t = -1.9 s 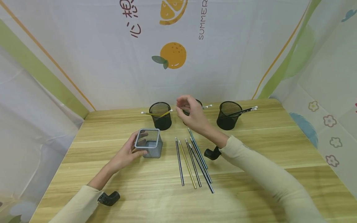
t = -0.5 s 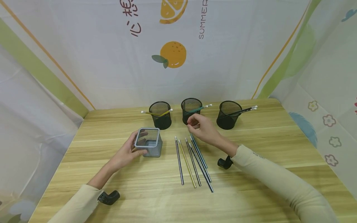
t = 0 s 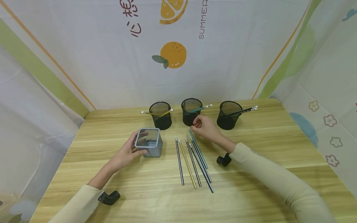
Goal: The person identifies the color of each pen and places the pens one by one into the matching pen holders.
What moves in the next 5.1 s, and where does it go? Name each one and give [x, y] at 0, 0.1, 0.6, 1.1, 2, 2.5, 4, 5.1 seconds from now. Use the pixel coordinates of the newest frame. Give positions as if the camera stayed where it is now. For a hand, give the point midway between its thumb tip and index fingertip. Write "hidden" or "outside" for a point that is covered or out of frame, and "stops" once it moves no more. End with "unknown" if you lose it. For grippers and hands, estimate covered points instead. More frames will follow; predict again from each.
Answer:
teal pencil: [198, 149] [198, 149] [198, 149] [199, 149] [203, 148] [204, 149] [220, 154] [220, 149]
right hand: [190, 126] [191, 127] [190, 133] [192, 134] [195, 134] [196, 137] [208, 139] [210, 134]

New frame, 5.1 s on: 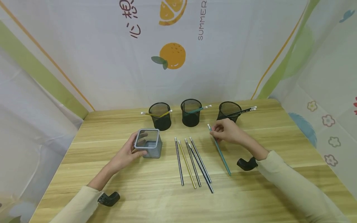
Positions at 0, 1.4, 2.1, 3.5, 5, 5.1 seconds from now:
teal pencil: [219, 149] [214, 114] [228, 91] [212, 95] [197, 110] [197, 110]
right hand: [209, 134] [216, 102] [236, 79] [220, 84] [217, 97] [217, 99]

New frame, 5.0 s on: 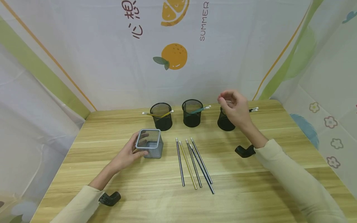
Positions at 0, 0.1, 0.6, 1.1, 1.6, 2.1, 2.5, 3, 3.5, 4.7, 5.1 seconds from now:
right hand: [219, 98] [218, 100] [216, 109] [210, 120] [208, 129] [205, 134] [201, 138] [198, 141] [196, 145] [197, 150] [199, 150]

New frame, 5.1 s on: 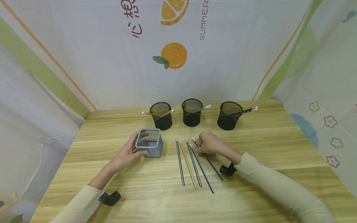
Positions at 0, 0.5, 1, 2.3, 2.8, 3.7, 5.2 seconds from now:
dark blue pencil: [208, 159] [212, 156] [213, 152] [207, 131] [209, 123] [207, 115] [181, 121]
right hand: [198, 149] [202, 145] [203, 142] [207, 122] [210, 115] [211, 109] [185, 116]

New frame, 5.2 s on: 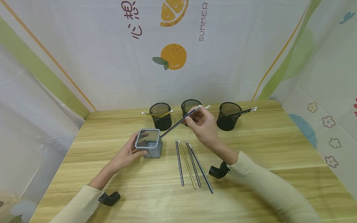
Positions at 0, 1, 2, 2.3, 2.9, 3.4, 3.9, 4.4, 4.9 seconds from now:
dark blue pencil: [181, 121] [157, 132] stops
right hand: [184, 117] [165, 125] [184, 129] [188, 133] [194, 143] [195, 151] [197, 154] [197, 160] [196, 162]

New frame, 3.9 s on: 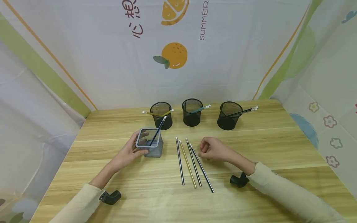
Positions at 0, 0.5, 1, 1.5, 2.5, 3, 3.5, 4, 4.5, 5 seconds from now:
dark blue pencil: [202, 168] [202, 168] [201, 168] [204, 167] [210, 156] [207, 149] [206, 142] [205, 141] [204, 142] [202, 140]
right hand: [198, 153] [197, 159] [197, 161] [199, 162] [204, 151] [204, 145] [203, 138] [202, 138] [200, 138] [199, 137]

